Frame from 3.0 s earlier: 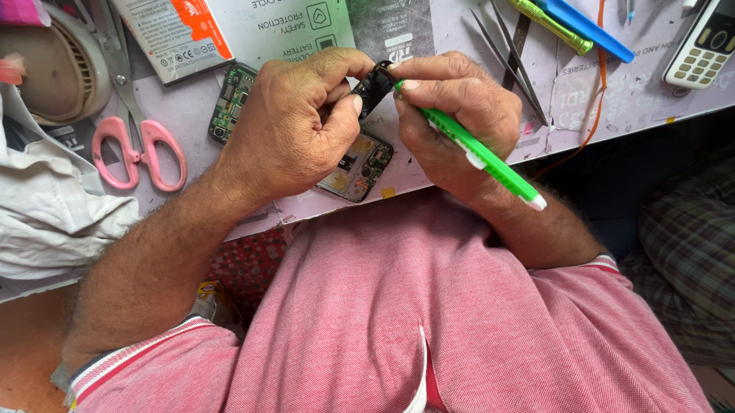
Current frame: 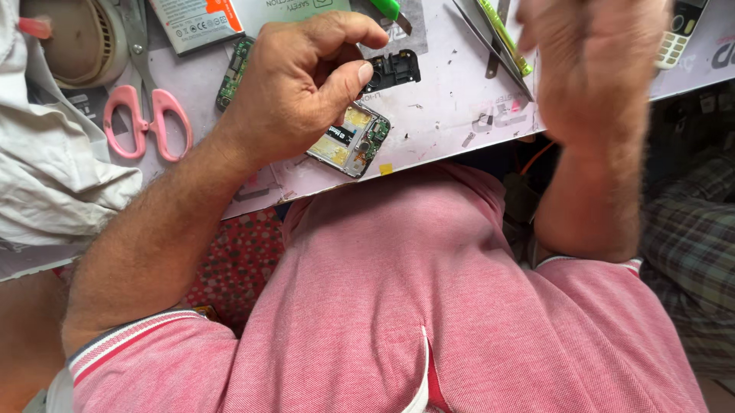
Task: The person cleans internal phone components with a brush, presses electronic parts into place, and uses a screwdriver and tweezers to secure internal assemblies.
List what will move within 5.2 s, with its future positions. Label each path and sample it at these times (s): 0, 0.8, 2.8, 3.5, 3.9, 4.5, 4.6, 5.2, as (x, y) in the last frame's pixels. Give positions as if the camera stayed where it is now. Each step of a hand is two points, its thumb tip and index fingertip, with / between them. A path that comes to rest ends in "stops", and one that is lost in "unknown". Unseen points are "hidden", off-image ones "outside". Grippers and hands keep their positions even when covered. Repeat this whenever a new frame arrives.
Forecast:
black phone speaker module: (388, 71) (418, 64) (364, 74) (368, 78) (367, 82) (367, 83) (367, 84) (369, 95)
blue toothbrush: hidden (495, 64) (421, 91) (417, 93) (425, 93) (430, 73) (424, 70) (426, 61)
left hand: (365, 69)/(380, 46) (348, 66)/(327, 42) (365, 114)/(353, 51) (365, 117)/(359, 53) (366, 120)/(367, 42) (365, 125)/(364, 42) (366, 126)/(359, 47) (367, 131)/(353, 56)
right hand: outside/(526, 1) (458, 65)/(458, 62) (434, 105)/(409, 88) (447, 100)/(410, 89) (441, 105)/(403, 90) (458, 83)/(425, 72) (451, 79)/(421, 65) (453, 75)/(420, 62)

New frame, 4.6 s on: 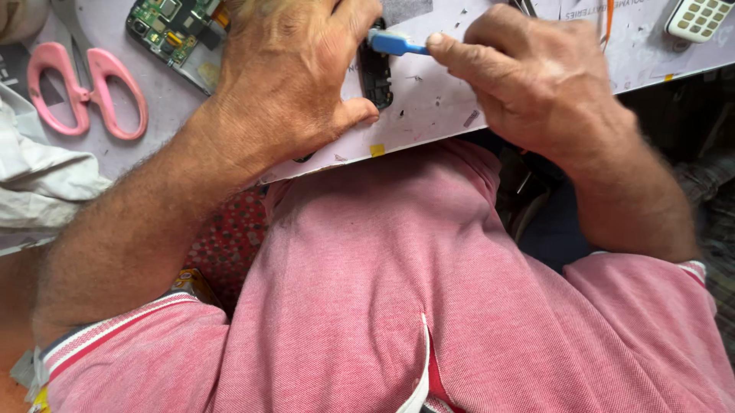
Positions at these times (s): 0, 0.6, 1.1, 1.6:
black phone speaker module: (376, 65) (377, 78) (376, 81) hidden
blue toothbrush: (444, 52) (448, 41) (441, 37) (436, 79)
right hand: (472, 59)/(440, 45) (476, 56)/(440, 42) (488, 40)/(442, 34) (462, 88)/(429, 75)

